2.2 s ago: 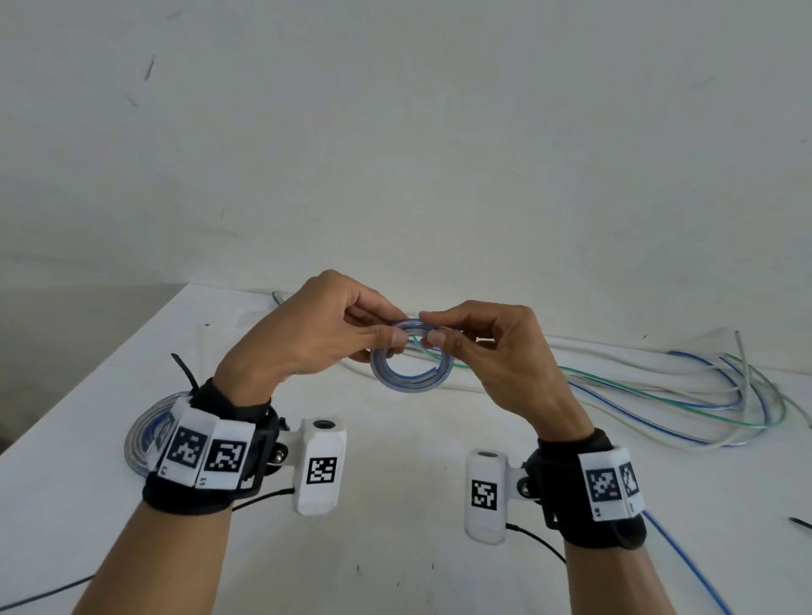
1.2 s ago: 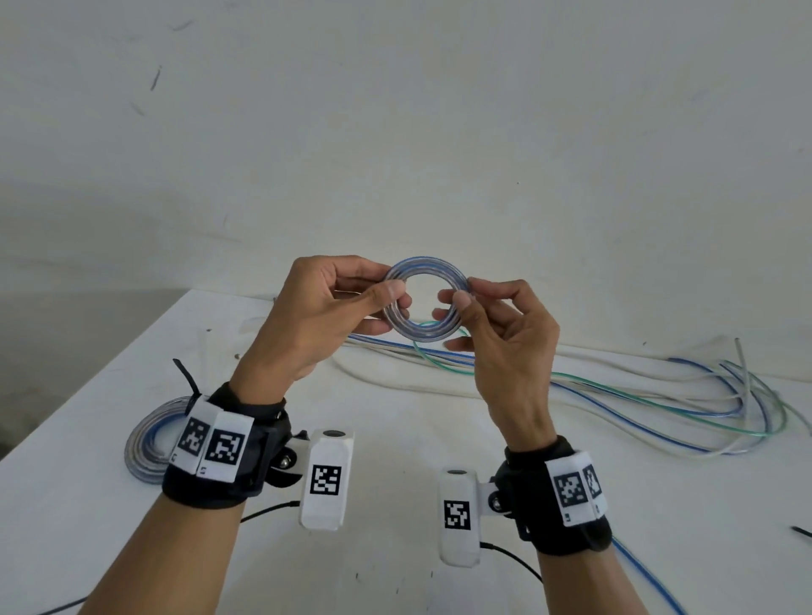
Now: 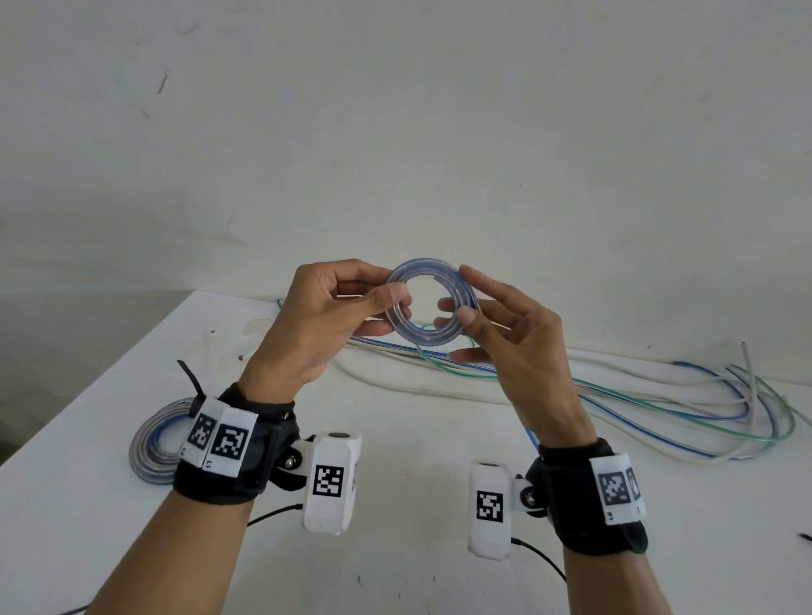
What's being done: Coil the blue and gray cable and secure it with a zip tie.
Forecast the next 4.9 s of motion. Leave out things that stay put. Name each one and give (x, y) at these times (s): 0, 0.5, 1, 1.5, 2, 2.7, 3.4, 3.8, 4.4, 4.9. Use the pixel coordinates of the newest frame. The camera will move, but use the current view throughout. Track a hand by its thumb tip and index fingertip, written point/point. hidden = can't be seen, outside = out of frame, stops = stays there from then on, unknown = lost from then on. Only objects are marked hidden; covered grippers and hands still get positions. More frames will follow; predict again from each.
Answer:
blue and gray cable: (430, 302) (432, 293) (410, 368) (402, 311) (408, 355) (403, 310) (404, 346) (392, 300) (405, 355) (401, 303)
left hand: (401, 289)/(401, 286) (402, 288)/(404, 284) (423, 297)/(420, 351) (379, 253)/(380, 298) (412, 289)/(420, 349) (380, 253)/(390, 296) (410, 288)/(407, 332) (369, 245)/(371, 289) (414, 300)/(412, 347) (375, 252)/(384, 289)
right hand: (464, 306)/(465, 271) (471, 301)/(474, 291) (435, 336)/(424, 328) (438, 309)/(441, 288) (436, 334)/(429, 314) (440, 307)/(445, 293) (436, 322)/(428, 304) (432, 307)/(436, 288) (432, 333)/(422, 318) (438, 306)/(444, 290)

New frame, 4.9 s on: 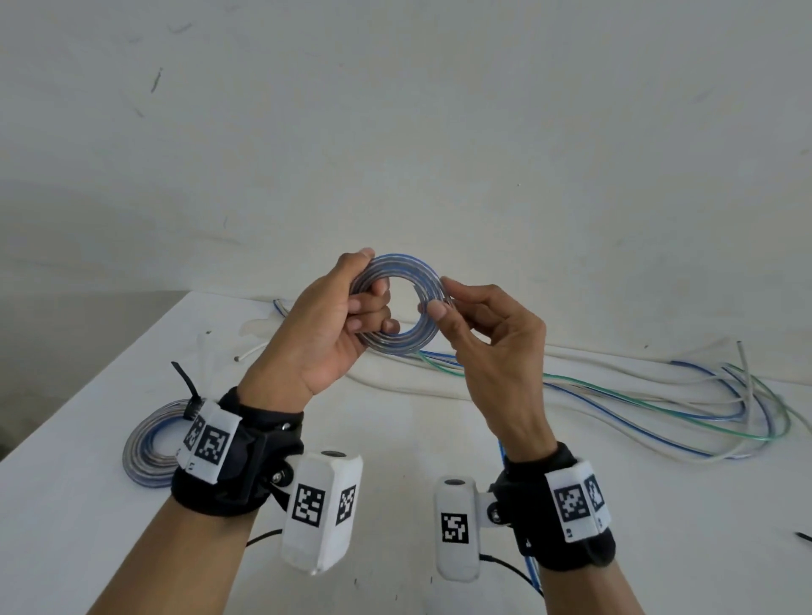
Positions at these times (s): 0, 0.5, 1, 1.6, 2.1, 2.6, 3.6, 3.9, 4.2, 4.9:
blue and gray cable: (398, 303) (408, 361) (394, 312) (409, 349) (403, 318) (396, 287) (415, 322) (413, 308) (421, 357) (402, 304)
left hand: (372, 252)/(381, 289) (410, 302)/(412, 359) (376, 256)/(384, 301) (414, 289)/(410, 343) (392, 263)/(385, 310) (358, 241)/(374, 282) (403, 261)/(396, 311) (388, 251)/(393, 300) (411, 292)/(422, 343) (374, 246)/(381, 289)
right hand: (435, 306)/(442, 290) (433, 335)/(428, 328) (450, 307)/(448, 289) (441, 325)/(430, 306) (449, 297)/(440, 280) (443, 295)/(452, 294) (470, 297)/(466, 287) (459, 293)/(457, 286) (448, 320)/(444, 310) (455, 297)/(454, 277)

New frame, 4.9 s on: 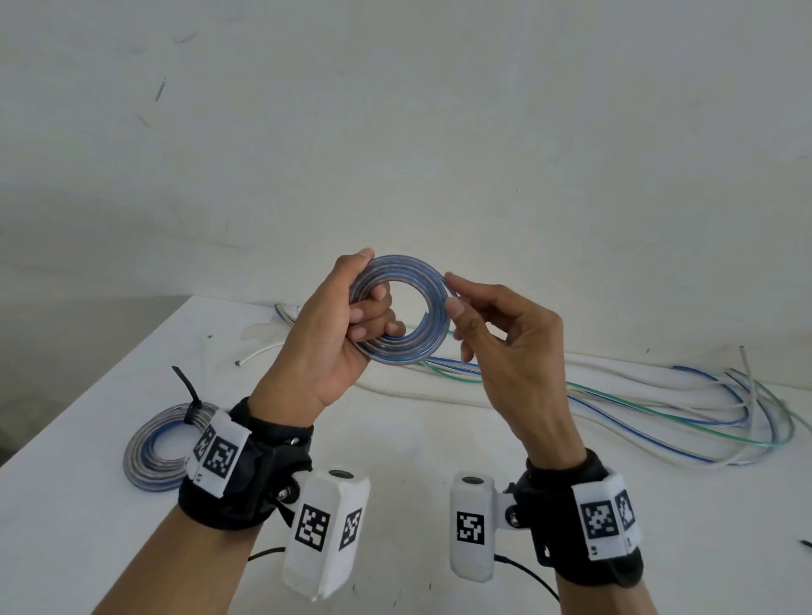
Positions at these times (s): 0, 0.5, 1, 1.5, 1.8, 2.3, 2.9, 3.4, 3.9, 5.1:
blue and gray cable: (400, 309) (393, 298) (411, 373) (418, 384) (415, 380) (417, 375) (402, 368) (403, 378) (414, 370) (405, 382)
left hand: (372, 252)/(378, 294) (353, 255)/(370, 290) (413, 343)/(423, 343) (415, 368)/(416, 363) (416, 356)/(413, 355) (421, 355)/(418, 352) (405, 342)/(404, 343) (400, 300)/(416, 343) (424, 345)/(421, 352) (410, 306)/(421, 354)
right hand: (452, 303)/(451, 283) (417, 312)/(440, 278) (431, 353)/(423, 322) (432, 361)/(420, 339) (424, 341)/(418, 332) (429, 322)/(433, 314) (413, 364)/(409, 321) (420, 375)/(412, 326) (429, 364)/(425, 320) (420, 365)/(419, 332)

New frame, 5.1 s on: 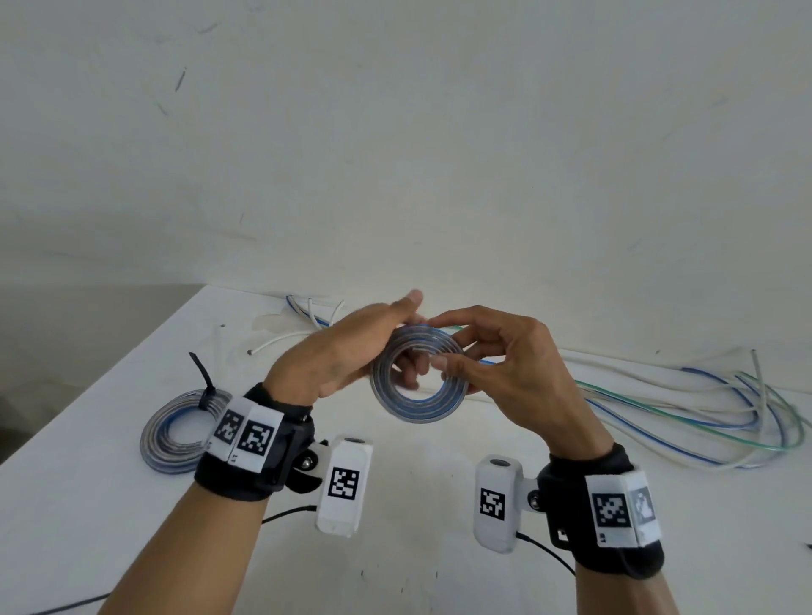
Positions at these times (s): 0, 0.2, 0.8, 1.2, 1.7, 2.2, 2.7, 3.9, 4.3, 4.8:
blue and gray cable: (419, 374) (419, 371) (613, 441) (794, 558) (733, 522) (507, 389) (444, 378) (423, 376) stops
black zip tie: (809, 547) (809, 547) (809, 547) (809, 547) (763, 512) (536, 388) (478, 352) (447, 359) (435, 362) (442, 360)
left hand: (425, 300)/(435, 348) (433, 305)/(423, 353) (620, 372)/(618, 421) (808, 496)/(807, 542) (753, 463)/(744, 498) (506, 339)/(506, 374) (438, 335)/(442, 368) (423, 339)/(430, 362) (429, 343)/(436, 365) (431, 344)/(450, 360)
right hand: (434, 358)/(434, 325) (436, 358)/(438, 323) (637, 428)/(641, 391) outside (809, 537)/outside (600, 365)/(591, 347) (487, 347)/(497, 344) (455, 372)/(450, 362) (458, 366)/(451, 356) (471, 352)/(465, 341)

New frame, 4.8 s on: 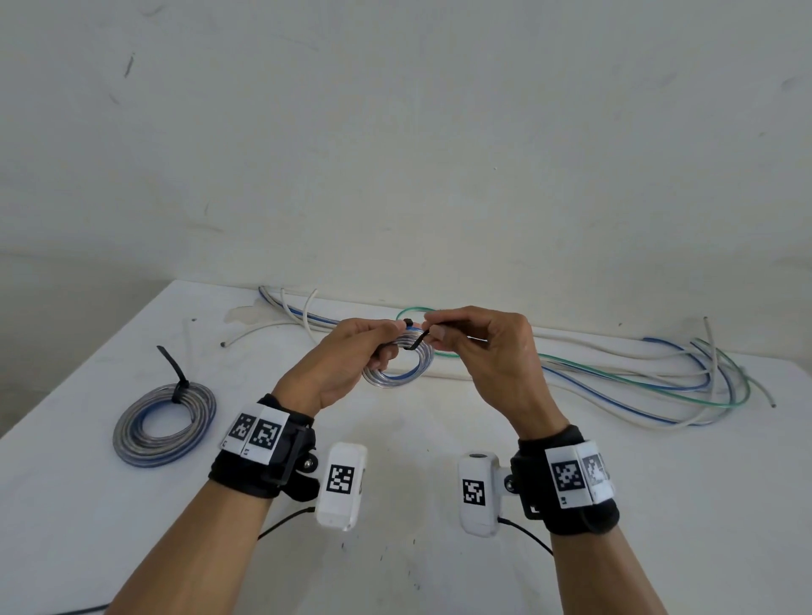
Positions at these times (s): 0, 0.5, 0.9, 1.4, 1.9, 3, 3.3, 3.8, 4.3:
blue and gray cable: (398, 358) (402, 348) (406, 349) (413, 346) (416, 354) (441, 386) (419, 352) (431, 338) (445, 374)
black zip tie: (416, 342) (420, 343) (425, 345) (434, 347) (430, 342) (462, 330) (417, 308) (434, 299) (461, 326)
left hand: (400, 325)/(419, 340) (406, 311)/(432, 319) (412, 312)/(441, 319) (414, 314)/(440, 319) (427, 320)/(447, 335) (458, 342)/(470, 353) (416, 302)/(434, 310) (417, 328)/(422, 318) (438, 361)/(442, 354)
right hand: (438, 330)/(431, 320) (425, 330)/(421, 359) (431, 328)/(428, 355) (436, 334)/(438, 353) (433, 317)/(456, 308) (471, 302)/(469, 310) (433, 345)/(434, 347) (447, 332)/(449, 337) (465, 315)/(451, 329)

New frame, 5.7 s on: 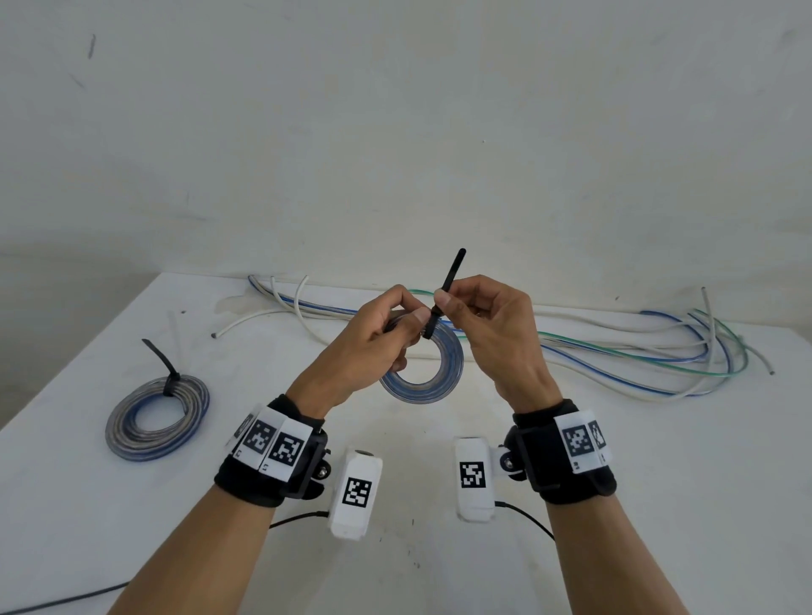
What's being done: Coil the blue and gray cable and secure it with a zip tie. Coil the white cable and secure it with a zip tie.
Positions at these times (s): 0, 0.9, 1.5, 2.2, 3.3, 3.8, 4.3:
blue and gray cable: (422, 360) (428, 370) (429, 383) (369, 364) (149, 444) (142, 443) (142, 443)
black zip tie: (443, 294) (448, 304) (449, 316) (393, 291) (154, 373) (147, 379) (147, 379)
white cable: (429, 358) (429, 358) (429, 358) (429, 358) (429, 358) (429, 358) (444, 308)
left hand: (422, 309)/(419, 327) (441, 316)/(440, 333) (443, 322)/(455, 348) (349, 332)/(381, 342) (166, 415)/(147, 416) (362, 366)/(363, 322) (371, 304)/(367, 338)
right hand: (439, 294)/(441, 298) (451, 290)/(441, 304) (458, 288)/(440, 305) (382, 265)/(391, 289) (200, 414)/(233, 392) (412, 374)/(414, 343) (443, 315)/(450, 316)

